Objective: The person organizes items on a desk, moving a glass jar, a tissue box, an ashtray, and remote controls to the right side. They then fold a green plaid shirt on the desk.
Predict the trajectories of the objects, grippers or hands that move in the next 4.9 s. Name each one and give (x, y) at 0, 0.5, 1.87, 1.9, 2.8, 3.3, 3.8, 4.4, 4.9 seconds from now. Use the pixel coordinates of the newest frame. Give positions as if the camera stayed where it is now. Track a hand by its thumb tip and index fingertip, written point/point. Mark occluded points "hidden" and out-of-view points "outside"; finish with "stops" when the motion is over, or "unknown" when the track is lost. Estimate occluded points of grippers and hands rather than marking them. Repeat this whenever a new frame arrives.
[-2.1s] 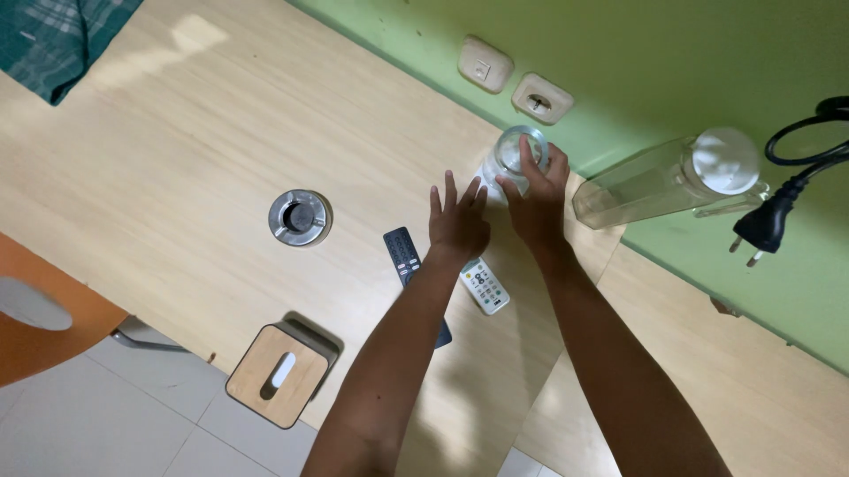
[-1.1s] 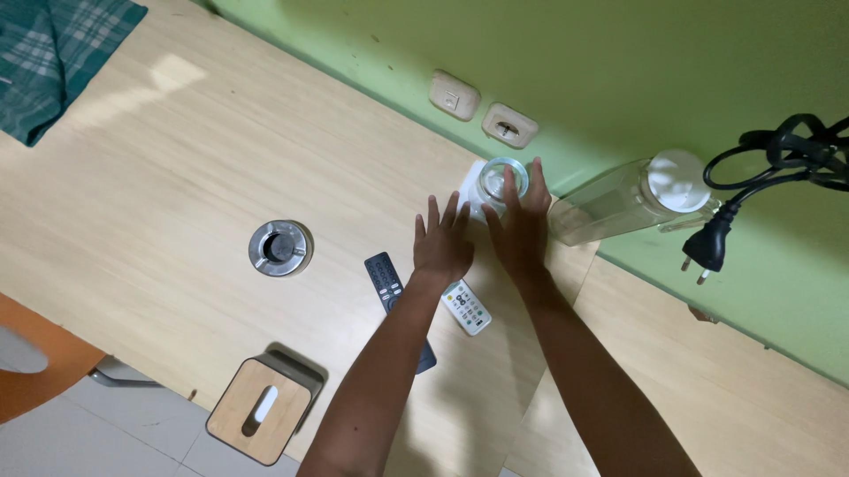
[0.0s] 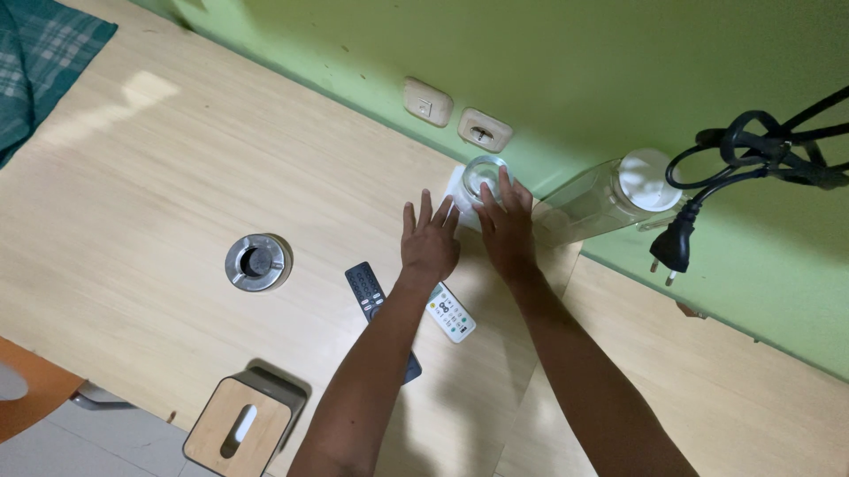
clear drinking glass: (484, 183) (503, 184) stops
white paper napkin: (460, 191) (479, 197) (487, 199) (487, 197) (482, 204) stops
clear pitcher with white lid: (606, 199) (606, 199) (606, 199) (606, 199) (599, 188) (589, 185) (585, 201) stops
black knotted power cord: (746, 154) (746, 154) (746, 154) (746, 154) (746, 154) (746, 154) (746, 154) (765, 83) (760, 63)
left hand: (455, 241)/(455, 206) (469, 243)/(469, 210) (475, 249)/(476, 215) (476, 249)/(477, 214) (495, 249)/(509, 194) (492, 242)/(509, 193) (577, 259)/(582, 196) (660, 211)/(694, 137) (660, 187)/(695, 115)
right hand: (477, 209)/(481, 187) (496, 209)/(502, 188) (495, 241)/(512, 197) (494, 245)/(512, 198) (552, 220)/(593, 204) (542, 222)/(583, 199) (668, 291)/(724, 269) (706, 186)/(744, 123) (665, 179)/(722, 115)

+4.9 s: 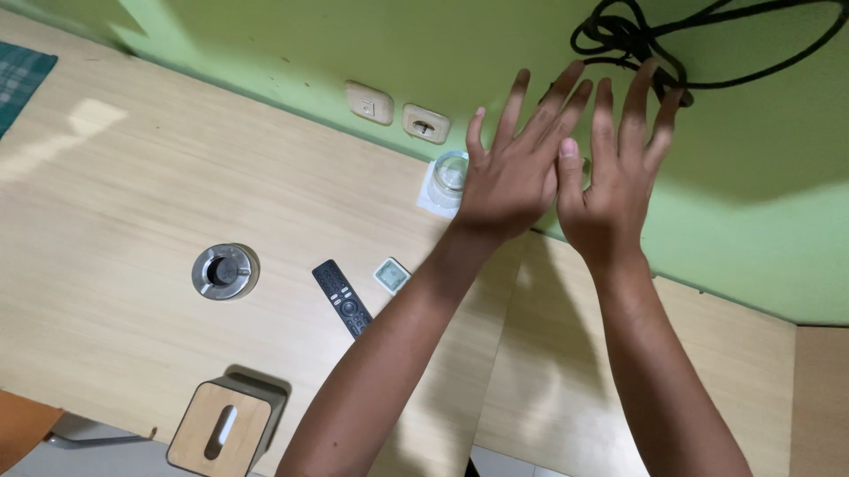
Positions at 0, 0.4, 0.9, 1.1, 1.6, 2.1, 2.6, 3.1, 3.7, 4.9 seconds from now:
tissue box with wooden lid: (223, 429) (223, 429) (223, 429) (223, 429) (223, 429) (225, 438) (223, 422) (259, 380) (342, 272) (411, 186)
black knotted power cord: (630, 46) (623, 97) (624, 141) stops
left hand: (568, 151)/(584, 89) (558, 180)/(590, 132) (497, 248)/(476, 188) (449, 268)/(420, 211) (319, 364)/(273, 328) outside outside/(188, 474) (247, 455)/(232, 427) (312, 329)/(307, 296) (378, 214)/(384, 178)
right hand: (570, 144)/(606, 88) (568, 178)/(597, 130) (516, 259)/(572, 227) (471, 270)/(505, 228) (339, 354)/(333, 302) (263, 465)/(198, 431) (258, 459)/(207, 437) (278, 426)/(257, 387) (337, 324)/(345, 282) (405, 220)/(418, 191)

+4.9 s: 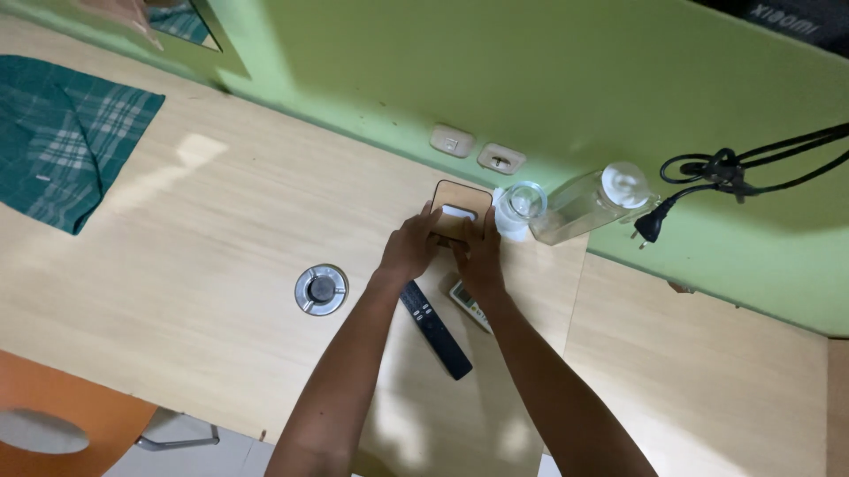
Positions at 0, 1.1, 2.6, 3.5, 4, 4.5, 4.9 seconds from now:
tissue box with wooden lid: (459, 213) (469, 197) (470, 193) (470, 199) (467, 198) stops
left hand: (433, 242)/(440, 209) (449, 263)/(448, 207) (447, 245)/(452, 201) (448, 239)/(453, 209) (435, 263)/(446, 220) (299, 334)/(283, 295) (304, 352)/(290, 307)
right hand: (456, 245)/(469, 219) (446, 256)/(462, 215) (447, 255)/(465, 209) (450, 266)/(463, 212) (448, 261)/(466, 213) (357, 310)/(363, 258) (304, 329)/(320, 291)

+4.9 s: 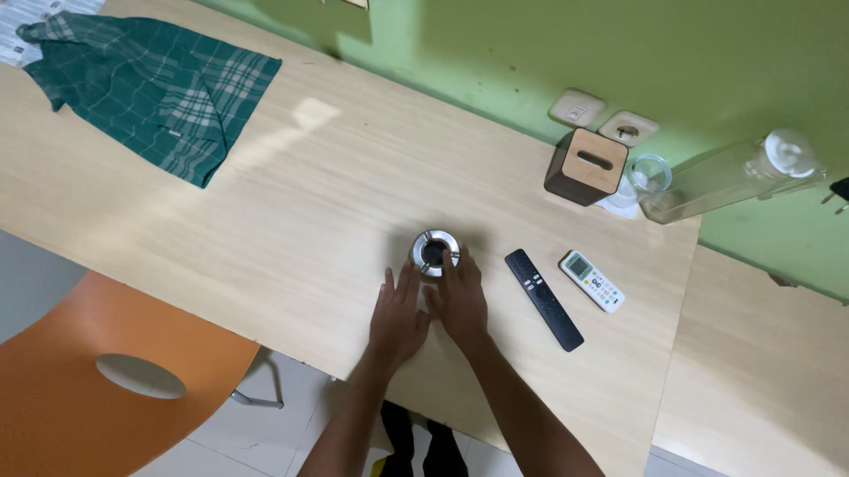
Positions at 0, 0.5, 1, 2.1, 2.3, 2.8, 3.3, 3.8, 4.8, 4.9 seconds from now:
round metal ashtray: (435, 253) (484, 211) (511, 187) (538, 138) (534, 145) stops
black remote control: (544, 299) (544, 299) (544, 299) (544, 299) (546, 298) (550, 295) (553, 292) (657, 287) (695, 263) (695, 263)
left hand: (426, 312)/(414, 266) (461, 266)/(461, 219) (484, 236)/(488, 198) (484, 230)/(482, 201) (484, 231)/(482, 202) (493, 257)/(495, 217) (493, 281)/(504, 246) (629, 302)/(641, 273) (622, 290)/(629, 256) (601, 298)/(611, 268)
right hand: (423, 291)/(447, 250) (477, 241)/(493, 215) (483, 235)/(496, 202) (499, 181)/(522, 148) (497, 202)/(516, 165) (523, 301)/(540, 271) (547, 305)/(553, 286) (644, 295)/(663, 284) (622, 304)/(643, 276) (607, 314)/(620, 286)

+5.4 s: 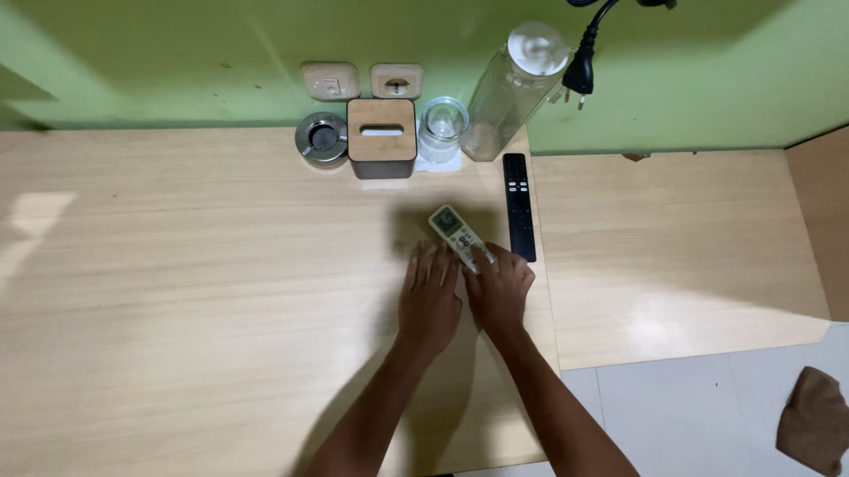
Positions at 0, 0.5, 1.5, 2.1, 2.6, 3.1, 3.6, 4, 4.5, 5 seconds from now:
black remote control: (519, 207) (519, 207) (511, 204) (494, 208) (489, 210) (489, 213) (488, 211) stops
white remote control: (463, 238) (487, 207) (486, 193) (468, 192) (462, 194) (461, 191) (463, 192) (465, 190) (466, 186) (477, 186)
left hand: (452, 294)/(451, 252) (474, 242)/(473, 209) (484, 233)/(486, 195) (466, 231)/(467, 194) (466, 233)/(465, 195) (465, 235)/(464, 194) (462, 230)/(464, 197) (462, 236)/(465, 202) (461, 232)/(466, 196) (455, 257)/(458, 214)
right hand: (464, 273)/(470, 249) (475, 245)/(491, 219) (494, 238)/(502, 202) (481, 248)/(495, 206) (474, 247)/(492, 212) (497, 274)/(504, 218) (495, 273)/(498, 225) (493, 271)/(498, 224) (490, 270)/(498, 220) (478, 271)/(502, 218)

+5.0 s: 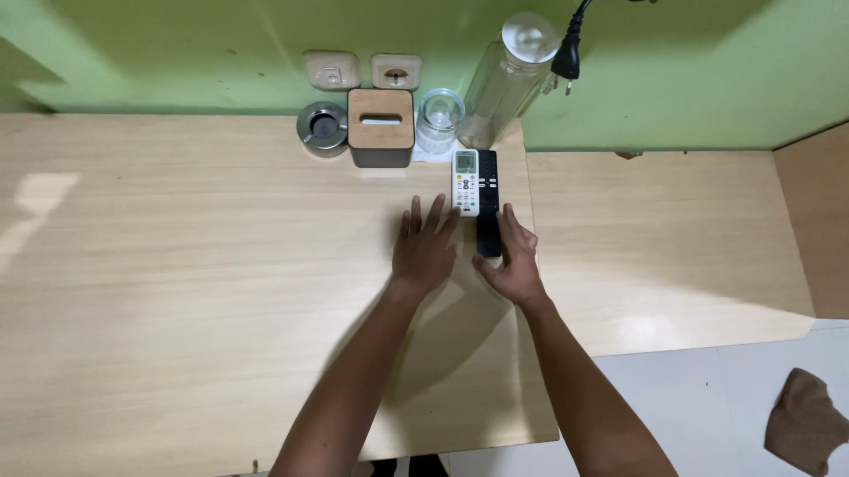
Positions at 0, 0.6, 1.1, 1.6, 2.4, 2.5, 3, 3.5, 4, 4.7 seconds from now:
black remote control: (488, 204) (503, 192) (503, 192) (503, 192) hidden hidden hidden hidden hidden hidden
left hand: (452, 250)/(456, 207) (379, 277)/(369, 229) (195, 402)/(145, 355) outside outside outside outside outside unknown
right hand: (474, 263)/(498, 213) (458, 268)/(480, 217) (317, 350)/(306, 286) outside/(112, 445) outside outside outside outside outside outside

